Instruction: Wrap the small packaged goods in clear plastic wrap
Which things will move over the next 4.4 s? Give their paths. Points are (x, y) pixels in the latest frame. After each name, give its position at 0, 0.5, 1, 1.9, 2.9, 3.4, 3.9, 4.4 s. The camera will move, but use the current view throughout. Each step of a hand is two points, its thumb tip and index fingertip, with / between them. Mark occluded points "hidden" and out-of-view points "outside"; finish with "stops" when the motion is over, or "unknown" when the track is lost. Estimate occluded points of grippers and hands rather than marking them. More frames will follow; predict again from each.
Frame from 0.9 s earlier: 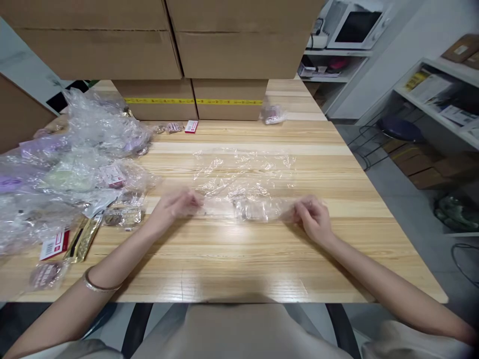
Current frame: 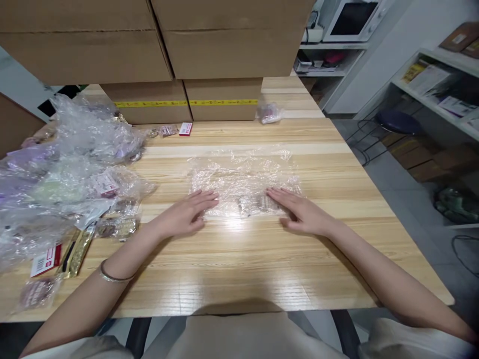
clear plastic wrap sheet: (244, 184) (243, 176) (244, 192) (244, 188) (243, 184) (270, 188) (260, 182) (243, 180)
small clear-wrapped brown snack: (260, 202) (258, 189) (259, 197) (259, 187) hidden hidden hidden hidden
small clear packet: (244, 204) (238, 189) (239, 198) (239, 188) hidden hidden hidden hidden
left hand: (206, 218)/(222, 200) (194, 187)/(197, 194) (191, 186)/(191, 193) (193, 186)/(193, 193) (219, 195)/(213, 185) (264, 208)/(262, 185) (264, 208)/(266, 190) (256, 212)/(263, 192)
right hand: (281, 220)/(266, 193) (296, 190)/(288, 195) (291, 188)/(294, 195) (297, 183)/(292, 188) (237, 204)/(231, 187) (281, 222)/(282, 215) (262, 201)/(266, 180) (248, 212)/(247, 185)

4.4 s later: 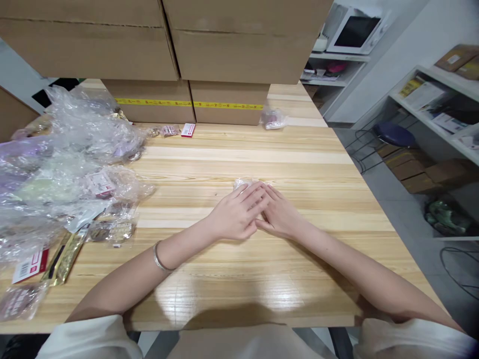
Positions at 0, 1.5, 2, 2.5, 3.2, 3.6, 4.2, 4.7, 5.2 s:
clear plastic wrap sheet: (245, 187) (272, 112) stops
clear plastic wrap sheet: (123, 185) (109, 176) hidden hidden (257, 168) (251, 189) (245, 187) (238, 194) (238, 194)
red and white packet: (99, 184) (99, 184) hidden hidden (139, 164) (139, 164) (139, 164) (139, 164) (146, 155)
left hand: (258, 221)/(266, 201) (141, 166)/(123, 164) unknown
right hand: (249, 220)/(248, 192) (259, 166)/(260, 151) (259, 171)/(257, 162) (255, 174)/(254, 161) (263, 154)/(255, 146) (272, 153)/(259, 140) (287, 198)/(286, 196) (252, 204)/(254, 181) (250, 206)/(252, 184)

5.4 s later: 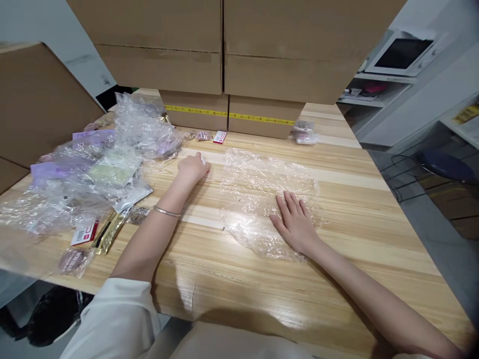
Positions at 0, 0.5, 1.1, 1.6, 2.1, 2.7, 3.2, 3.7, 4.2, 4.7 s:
clear plastic wrap sheet: (269, 202) (269, 202) (269, 202) (271, 193) (274, 191) (271, 188) (274, 187) (277, 187) (274, 191) (276, 191)
red and white packet: (201, 158) (243, 169) (273, 219) (269, 216) (269, 216) (269, 216) (270, 204) stops
red and white packet: (204, 160) (246, 170) (276, 217) (268, 212) (268, 212) (268, 212) (271, 198) stops
left hand: (206, 161)/(197, 157) (242, 176)/(241, 169) (271, 256)/(273, 233) (255, 201)/(245, 204) (268, 229)/(279, 217) (238, 211)/(255, 201) (233, 190)/(229, 198) (241, 214)/(250, 200) (230, 187)/(226, 195) (234, 208)/(242, 197)
right hand: (271, 216)/(275, 196) (292, 207)/(290, 186) (299, 240)/(283, 233) (292, 213)/(288, 211) (278, 241)/(266, 222) (295, 218)/(282, 204) (310, 201)/(302, 212) (297, 226)/(288, 207) (310, 202)/(304, 208) (304, 221)/(295, 204)

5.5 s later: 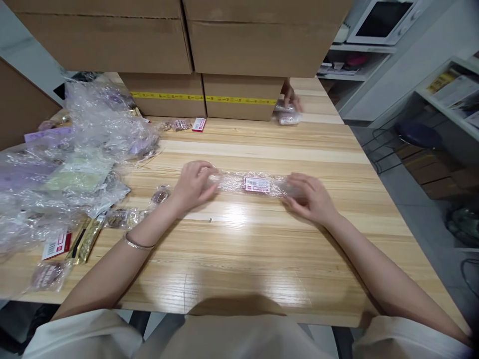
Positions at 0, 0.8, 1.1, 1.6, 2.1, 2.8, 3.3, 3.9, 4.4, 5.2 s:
clear plastic wrap sheet: (253, 183) (255, 183) (259, 182) (280, 181) (251, 183) (265, 153) (282, 112) stops
clear plastic wrap sheet: hidden hidden hidden hidden hidden (135, 135) (130, 128) (190, 144) (204, 143) (222, 157)
purple flat packet: hidden hidden hidden hidden hidden hidden hidden (196, 151) (205, 150) (211, 155)
left hand: (219, 185)/(218, 171) (220, 179)/(220, 178) (239, 199)/(231, 188) (272, 205)/(270, 184) (260, 209)/(257, 204) (225, 157)/(224, 144) (158, 147)/(153, 143) (214, 165)/(217, 155) (215, 163)/(203, 138) (225, 167)/(204, 149)
right hand: (285, 197)/(284, 180) (290, 179)/(300, 163) (266, 204)/(258, 182) (279, 198)/(291, 195) (259, 197)/(247, 180) (273, 156)/(273, 153) (284, 110)/(288, 111) (246, 154)/(245, 148) (244, 134)/(241, 139) (235, 164)/(232, 136)

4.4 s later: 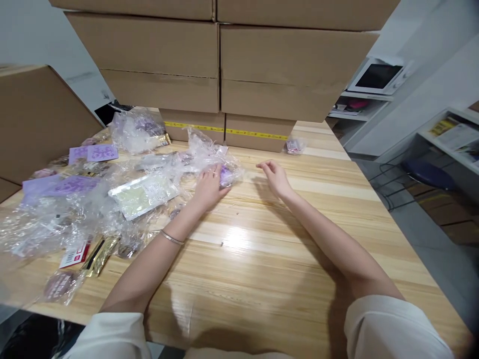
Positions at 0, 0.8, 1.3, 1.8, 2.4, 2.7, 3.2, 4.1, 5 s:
clear plastic wrap sheet: (225, 170) (240, 183) (259, 184) (273, 193) (275, 205) (275, 206) (282, 216) hidden (286, 225)
purple flat packet: (225, 177) (231, 181) (202, 168) (196, 180) stops
left hand: (230, 187)/(221, 164) (240, 192)/(221, 173) (209, 170)/(196, 161) (258, 204)/(256, 173) (262, 184)/(269, 187) (264, 199)/(260, 202) (276, 211)/(275, 210) unknown
right hand: (260, 164)/(256, 168) (250, 190)/(248, 164) (273, 193)/(273, 176) (289, 192)/(283, 195) (293, 202)/(290, 203) (337, 186)/(329, 183) (308, 195)/(285, 201) unknown

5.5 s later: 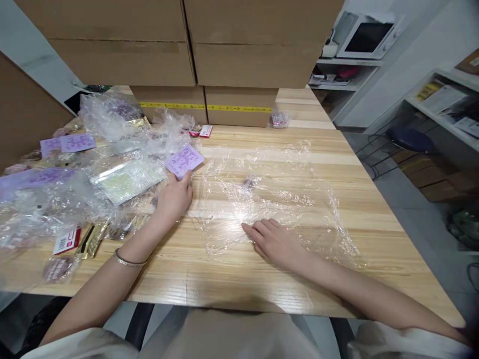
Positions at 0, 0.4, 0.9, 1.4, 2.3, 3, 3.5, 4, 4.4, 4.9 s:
clear plastic wrap sheet: (269, 201) (269, 201) (269, 201) (269, 201) (263, 192) (262, 178) (257, 175) (254, 172) (255, 185) (257, 183)
round brown snack in clear wrapper: (156, 201) (186, 191) (214, 181) (275, 208) (254, 213) (251, 192) (250, 189) (250, 189) (250, 204) (251, 194)
left hand: (189, 185)/(189, 172) (192, 182)/(187, 180) (212, 171)/(204, 184) (283, 200)/(273, 204) (212, 220)/(219, 218) (214, 187)/(203, 195) (230, 216)/(246, 204) (217, 199)/(228, 193) (211, 204)/(213, 209) (216, 187)/(211, 197)
right hand: (256, 239)/(244, 227) (251, 237)/(240, 226) (251, 236)/(239, 225) (259, 245)/(247, 237) (317, 222)/(314, 224) (325, 194)/(324, 197) (289, 215)/(277, 196) (289, 195)/(278, 190) (303, 212)/(293, 215) (306, 186)/(314, 199)

